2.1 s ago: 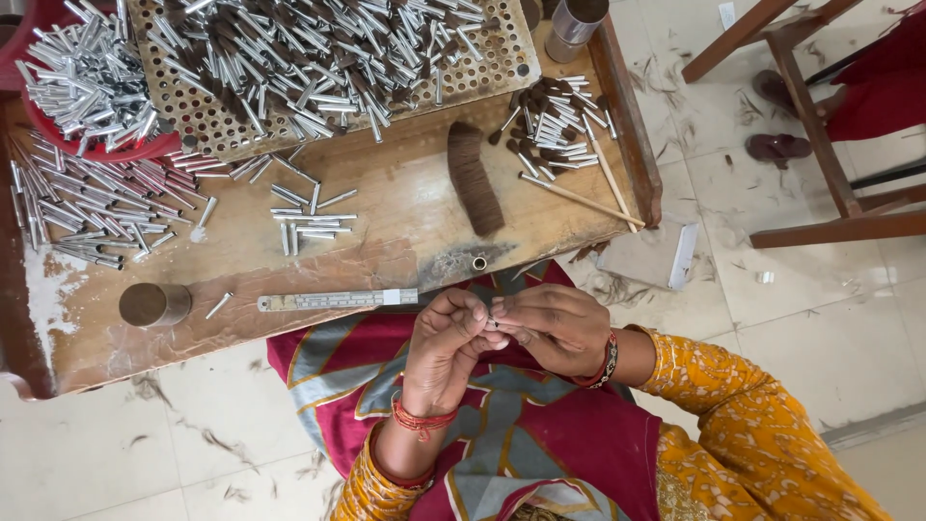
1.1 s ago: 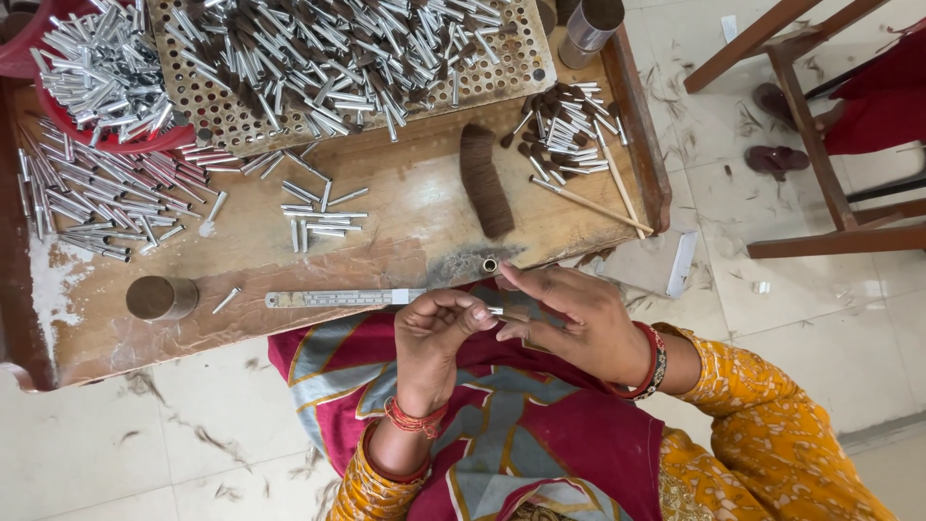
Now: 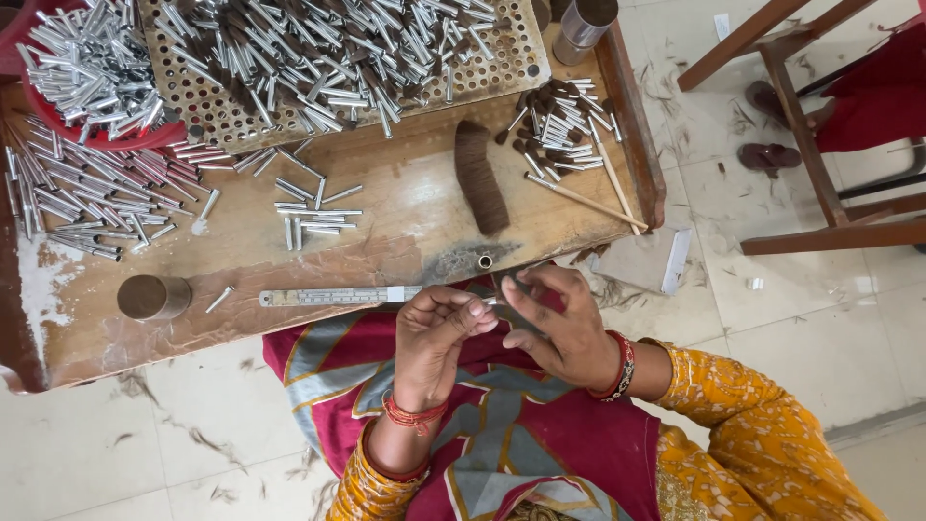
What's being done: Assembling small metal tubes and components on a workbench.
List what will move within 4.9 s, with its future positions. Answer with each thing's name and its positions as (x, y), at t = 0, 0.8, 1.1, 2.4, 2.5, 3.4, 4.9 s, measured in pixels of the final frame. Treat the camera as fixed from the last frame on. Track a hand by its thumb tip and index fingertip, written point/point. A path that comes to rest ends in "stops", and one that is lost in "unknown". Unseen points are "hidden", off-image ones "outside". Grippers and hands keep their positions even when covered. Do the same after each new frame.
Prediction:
wooden stick with metal tip: (586, 201) (586, 201) (566, 267) (577, 211) stops
silver ferrule with brown bristles: (485, 304) (464, 284) (439, 265) (487, 278) (489, 280) (489, 290) (432, 294)
left hand: (472, 306)/(469, 300) (462, 291)/(458, 278) (435, 271)/(431, 262) (487, 291)/(479, 280) (491, 293)/(483, 283) (496, 306)/(481, 283) (393, 313)/(384, 288)
right hand: (503, 343)/(505, 292) (553, 247)/(555, 217) (559, 274)/(539, 254) (505, 277)/(501, 257) (500, 283)/(493, 268) (499, 298)/(499, 281) (462, 309)/(436, 294)

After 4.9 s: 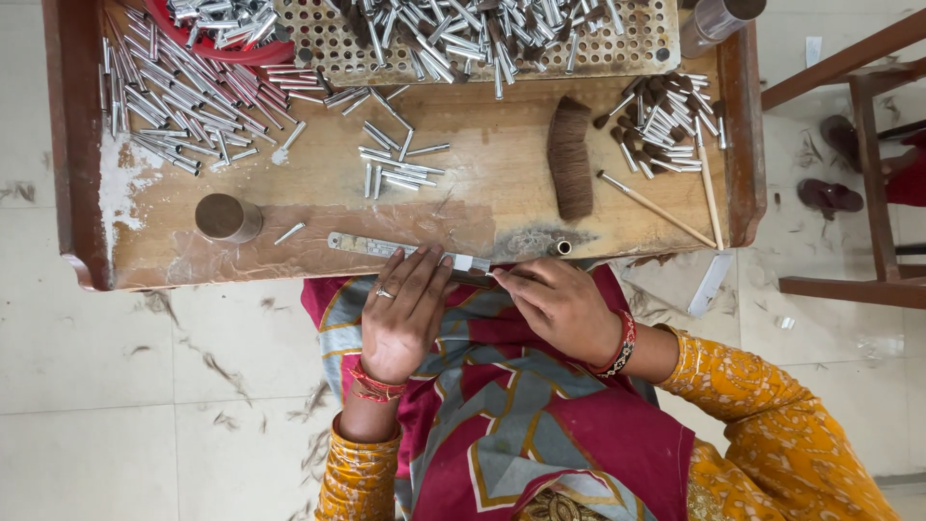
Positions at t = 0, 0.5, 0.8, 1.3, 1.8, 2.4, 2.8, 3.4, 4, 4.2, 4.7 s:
silver ferrule with brown bristles: (489, 272) (499, 295) (517, 297) (545, 311) hidden hidden hidden hidden hidden hidden hidden
small tuft of brown bristles: hidden hidden hidden hidden hidden hidden hidden (572, 260) (568, 274) (567, 279) (563, 292)
left hand: (448, 285)/(447, 257) (500, 312)/(493, 296) (518, 318)/(514, 305) (544, 320)/(536, 312) (559, 187)/(570, 120) (569, 223)/(580, 142) (565, 240)/(573, 139) (561, 229)/(576, 132) (507, 246)/(492, 211) (541, 286)/(536, 271) (553, 299)/(554, 299)
right hand: (515, 293)/(495, 273) (521, 312)/(517, 304) (532, 303)/(525, 293) (549, 304)/(554, 300) (655, 218)/(649, 195) (609, 271)/(587, 249) (583, 264)/(582, 247) (586, 277)/(584, 267) (592, 293)/(580, 261) (589, 298)/(583, 276) (586, 320)/(581, 289)

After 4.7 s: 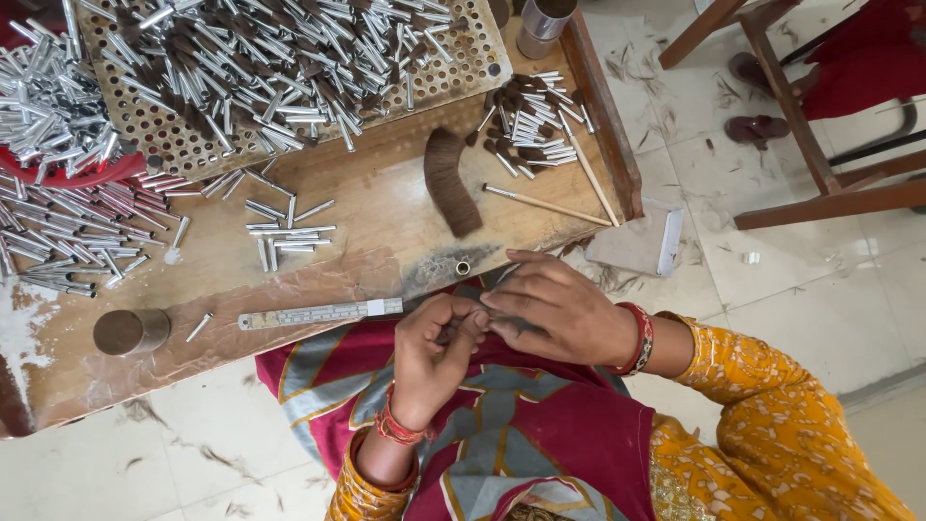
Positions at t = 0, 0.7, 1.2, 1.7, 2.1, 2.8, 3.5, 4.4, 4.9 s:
small tuft of brown bristles: (482, 307) (449, 290) (467, 274) (468, 276) (468, 281) (467, 266) (468, 274) stops
left hand: (477, 315)/(479, 314) (444, 300)/(440, 292) (463, 283)/(462, 264) (460, 287)/(453, 263) (462, 295)/(438, 253) (304, 264)/(301, 264) (396, 290)/(384, 275) (473, 290)/(449, 273) (473, 286)/(448, 271)
right hand: (507, 330)/(491, 303) (507, 289)/(501, 279) (488, 273)/(481, 261) (487, 302)/(472, 257) (486, 311)/(464, 272) (472, 278)/(465, 260) (473, 289)/(464, 269) (480, 284)/(461, 262) (481, 283)/(466, 260)

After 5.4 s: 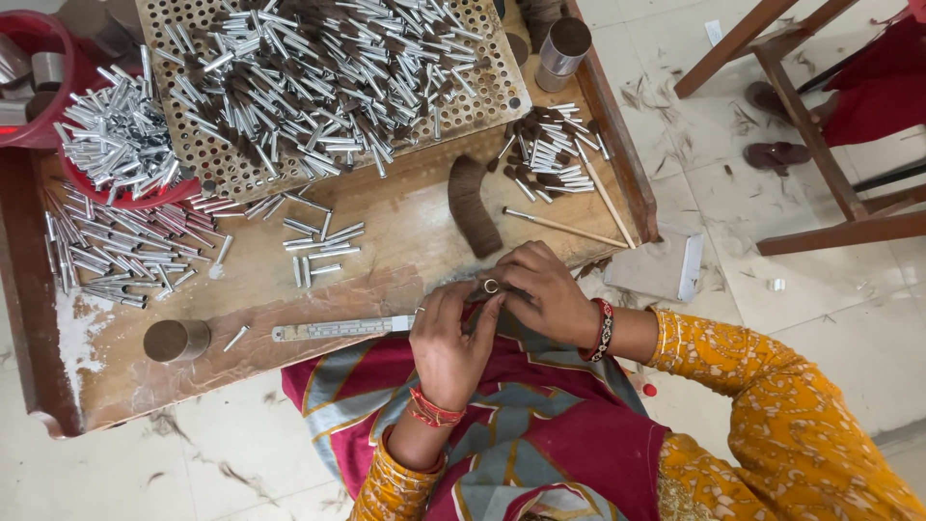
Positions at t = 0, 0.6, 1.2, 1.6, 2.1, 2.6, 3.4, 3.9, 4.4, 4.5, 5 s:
silver ferrule tube: hidden hidden hidden hidden hidden hidden hidden (462, 325) (489, 337) (491, 339) (481, 330)
small tuft of brown bristles: (491, 285) (479, 287) (485, 298) (493, 315) (495, 316) (497, 328) (488, 325) (482, 324) (496, 337) (498, 338) (493, 329)
left hand: (494, 296)/(473, 283) (478, 294)/(471, 280) (492, 307)/(477, 294) (484, 320)/(500, 324) (488, 323)/(495, 325) (494, 336)/(496, 333) (325, 270)/(324, 261) (456, 328)/(454, 316) (475, 333)/(470, 326) (476, 334)/(472, 327) (469, 331)/(464, 327)
right hand: (502, 297)/(488, 277) (489, 295)/(476, 269) (504, 279)/(497, 275) (510, 315)/(501, 307) (517, 315)/(505, 308) (519, 349)/(496, 316) (515, 328)/(500, 319) (511, 333)/(498, 324) (516, 338)/(504, 326) (519, 337)/(506, 327) (508, 340)/(492, 322)

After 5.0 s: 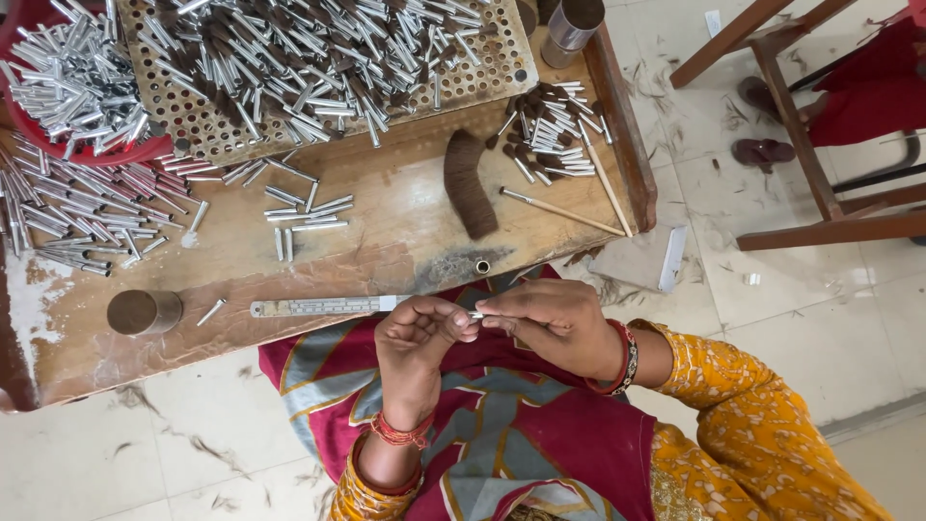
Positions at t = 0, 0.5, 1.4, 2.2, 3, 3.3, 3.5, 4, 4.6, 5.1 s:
small brass cup mold: (482, 266) (482, 266) (482, 266) (482, 266) (481, 293) (485, 297) (497, 300) (497, 289) (376, 240) (392, 227)
silver ferrule tube: (473, 316) (473, 321) (470, 322) (488, 326) (413, 324) (417, 324) (436, 332) (449, 339) (403, 362) (411, 361)
small tuft of brown bristles: (485, 316) (486, 318) (488, 323) (504, 328) (431, 317) (434, 320) (457, 329) (469, 338) (429, 359) (436, 362)
left hand: (459, 316)/(455, 312) (460, 322)/(456, 315) (459, 323)/(454, 315) (471, 328)/(465, 323) (401, 329)/(391, 320) (405, 331)/(394, 321) (424, 335)/(416, 324) (443, 343)/(430, 332) (404, 366)/(390, 351) (412, 363)/(398, 348)
right hand: (501, 327)/(485, 308) (493, 333)/(478, 306) (497, 343)/(488, 310) (489, 350)/(496, 300) (488, 299)/(484, 275) (490, 303)/(487, 281) (494, 300)/(500, 284) (486, 296)/(493, 279) (381, 252)/(372, 232) (402, 231)/(403, 221)

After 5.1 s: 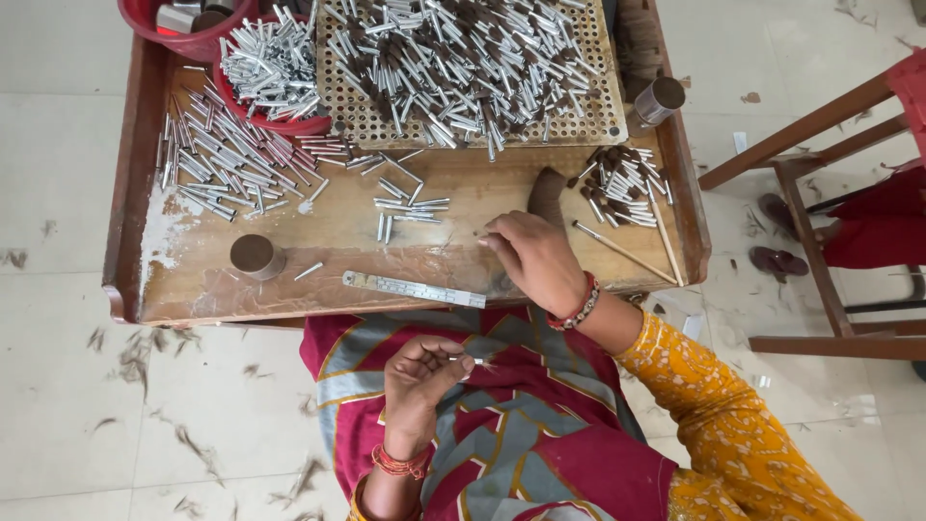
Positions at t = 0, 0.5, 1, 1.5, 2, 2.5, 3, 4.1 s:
wooden stick with metal tip: (625, 252) (625, 252) (625, 252) (625, 252) (629, 282) (575, 328) (572, 327) (627, 247)
small brass cup mold: (482, 236) (521, 338) (537, 285) stops
silver ferrule tube: (466, 359) (506, 369) (496, 330) (517, 325) (488, 294) (498, 297) (509, 300) (540, 316)
small tuft of brown bristles: (489, 365) (528, 380) (517, 336) (537, 329) (510, 308) hidden hidden hidden
left hand: (466, 361)/(457, 345) (506, 373)/(506, 342) (494, 332)/(486, 308) (520, 338)/(514, 312) (491, 300)/(490, 289) (499, 300)/(496, 290) (512, 310)/(506, 297) (540, 328)/(538, 315)
right hand: (489, 241)/(494, 233) (532, 352)/(525, 327) (533, 301)/(533, 275) (541, 339)/(543, 324) (610, 277)/(601, 250) (564, 333)/(549, 309) (563, 334)/(544, 311) (549, 312)/(552, 308)

